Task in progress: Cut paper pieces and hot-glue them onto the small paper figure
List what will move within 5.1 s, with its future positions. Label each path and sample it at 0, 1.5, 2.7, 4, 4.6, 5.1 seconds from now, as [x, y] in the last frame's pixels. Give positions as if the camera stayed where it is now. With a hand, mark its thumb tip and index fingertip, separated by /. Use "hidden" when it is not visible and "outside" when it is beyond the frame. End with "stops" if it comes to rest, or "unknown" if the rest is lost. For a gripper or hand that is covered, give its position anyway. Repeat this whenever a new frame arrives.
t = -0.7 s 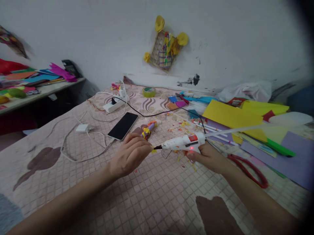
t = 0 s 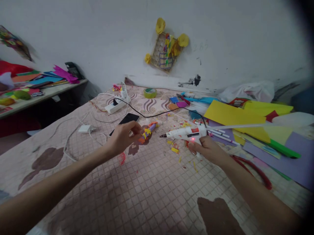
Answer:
white hot glue gun: [189, 133] [193, 131] [194, 131] [193, 132] [194, 131] [187, 124]
left hand: [141, 135]/[141, 132] [149, 129]/[152, 125] [148, 131]/[152, 127] [145, 130]/[150, 126] [147, 134]/[150, 127] [147, 133]/[148, 128]
right hand: [186, 144]/[196, 155] [190, 141]/[202, 154] [190, 141]/[200, 155] [189, 142]/[201, 154] [190, 142]/[201, 154] [184, 133]/[190, 143]

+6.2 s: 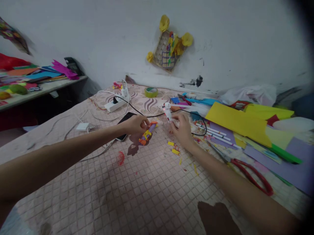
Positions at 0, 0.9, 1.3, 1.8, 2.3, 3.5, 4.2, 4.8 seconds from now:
left hand: [145, 131]/[149, 128] [146, 130]/[148, 127] [145, 133]/[148, 128] [145, 132]/[148, 129] [144, 133]/[148, 129] [144, 132]/[148, 128] [145, 132]/[148, 120] [145, 132]/[146, 122]
right hand: [170, 123]/[170, 119] [155, 136]/[148, 135] [154, 136]/[148, 135] [154, 136]/[147, 136] [153, 136]/[147, 136] [156, 132]/[149, 131] [154, 126]/[152, 126] [172, 118]/[170, 118]

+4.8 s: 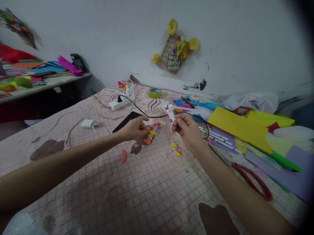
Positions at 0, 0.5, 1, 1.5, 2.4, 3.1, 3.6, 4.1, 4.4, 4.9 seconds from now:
white hot glue gun: [170, 111] [157, 118] [157, 117] [157, 117] [157, 117] [156, 117] [177, 100] [220, 104] [229, 106] [235, 108]
left hand: [149, 132]/[150, 123] [145, 133]/[145, 126] [142, 144]/[144, 138] [151, 163]/[146, 169] [194, 160]/[187, 142] [190, 184]/[176, 180] [181, 174]/[171, 176] [156, 158]/[152, 161] [145, 139]/[146, 138] [195, 114]/[189, 113]
right hand: [177, 120]/[175, 119] [157, 138]/[157, 139] [185, 117]/[186, 123] [284, 98]/[276, 110] [206, 145]/[178, 152] [161, 123]/[162, 119] [177, 109]/[179, 106] [208, 112]/[211, 118] [215, 113]/[216, 124] [217, 117]/[215, 128]

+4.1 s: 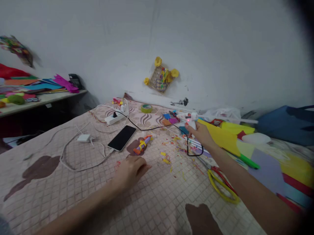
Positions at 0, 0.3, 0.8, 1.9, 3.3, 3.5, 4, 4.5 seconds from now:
white hot glue gun: [190, 120] [195, 121] [197, 123] [215, 127] [225, 130] [230, 129] [232, 128] [241, 127]
left hand: [148, 165]/[144, 169] [138, 150]/[139, 149] [177, 127]/[173, 126] [168, 123]/[166, 123] [168, 126]/[174, 125] [171, 128]/[177, 127] [193, 148]/[186, 145] [179, 126]/[177, 123]
right hand: [186, 125]/[189, 129] [191, 126]/[193, 134] [192, 129]/[192, 137] [207, 133]/[204, 138] [215, 133]/[212, 140] [219, 133]/[215, 138] [221, 132]/[218, 138] [230, 131]/[223, 133]

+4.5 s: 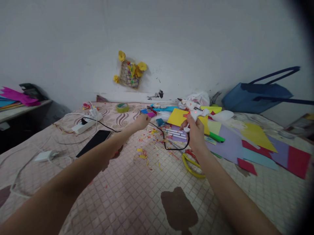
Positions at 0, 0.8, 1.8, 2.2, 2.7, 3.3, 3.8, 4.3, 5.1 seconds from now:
white hot glue gun: [193, 110] [195, 109] [152, 111] [131, 112] [128, 117] stops
small purple, orange and yellow paper figure: [118, 152] [118, 152] [118, 152] [118, 152] [118, 152] [118, 152] [118, 152] [116, 150] [120, 136]
left hand: [151, 119]/[151, 117] [164, 140]/[163, 141] [135, 158]/[137, 154] [122, 158]/[126, 159] [125, 164]/[129, 165] [126, 166]/[131, 167] [126, 167]/[130, 169] [126, 169]/[130, 169] [127, 139]/[121, 132]
right hand: [189, 115]/[186, 118] [191, 113]/[187, 118] [148, 118]/[151, 121] [130, 117]/[130, 115] [127, 121]/[129, 120] [127, 123]/[130, 120] [122, 129]/[121, 131] [118, 138]/[118, 139] [122, 129]/[129, 132]

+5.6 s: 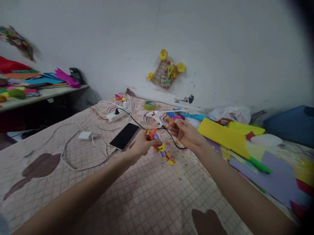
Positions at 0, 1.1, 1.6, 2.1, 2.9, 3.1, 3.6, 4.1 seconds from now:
small purple, orange and yellow paper figure: [158, 142] [156, 146] [157, 146] [155, 143] [151, 143] stops
left hand: [161, 141]/[157, 135] [152, 130]/[149, 124] [151, 155]/[156, 150] [151, 154]/[154, 153] [142, 154]/[144, 148] [137, 155]/[141, 148] [139, 148]/[139, 147] [153, 160]/[153, 160]
right hand: [176, 120]/[176, 124] [192, 162]/[191, 159] [194, 165]/[188, 153] [193, 166]/[187, 159] [206, 174]/[201, 167] [208, 174]/[208, 178] [212, 172]/[212, 178] [212, 175]/[214, 184]

